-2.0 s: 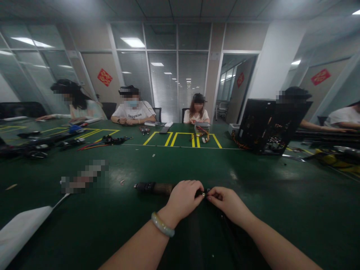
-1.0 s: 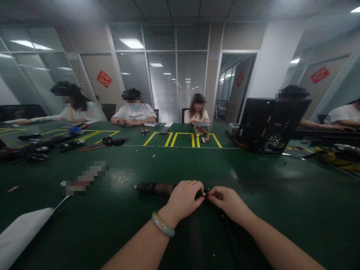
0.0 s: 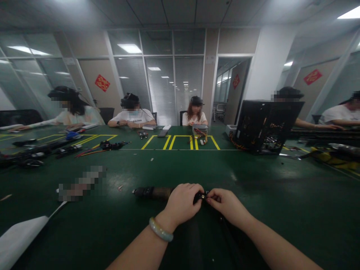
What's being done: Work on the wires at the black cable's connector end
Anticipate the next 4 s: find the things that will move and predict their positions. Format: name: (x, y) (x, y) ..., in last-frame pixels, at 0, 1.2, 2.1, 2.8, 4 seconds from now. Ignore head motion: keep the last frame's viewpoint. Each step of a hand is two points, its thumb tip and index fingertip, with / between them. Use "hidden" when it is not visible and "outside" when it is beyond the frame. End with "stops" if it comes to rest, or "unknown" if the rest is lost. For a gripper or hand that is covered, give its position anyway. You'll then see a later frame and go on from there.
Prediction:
left hand: (201, 199)/(203, 194) (200, 199)/(200, 196) (200, 199)/(199, 196) (199, 200)/(200, 194) (212, 213)/(211, 191)

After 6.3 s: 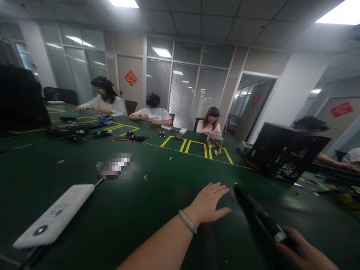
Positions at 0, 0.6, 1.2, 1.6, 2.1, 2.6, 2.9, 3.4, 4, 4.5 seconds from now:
black cable with cylindrical connector end: hidden (185, 190) (186, 191) (189, 192) (188, 191) (187, 191) (187, 192) (194, 195) stops
left hand: (232, 213)/(231, 191) (216, 188)/(213, 190) (217, 191)/(216, 192) (215, 204)/(218, 201) (216, 204)/(216, 200) (216, 203)/(216, 200) (217, 205)/(216, 203) (227, 213)/(225, 209) (226, 212)/(225, 208) (225, 210)/(224, 207)

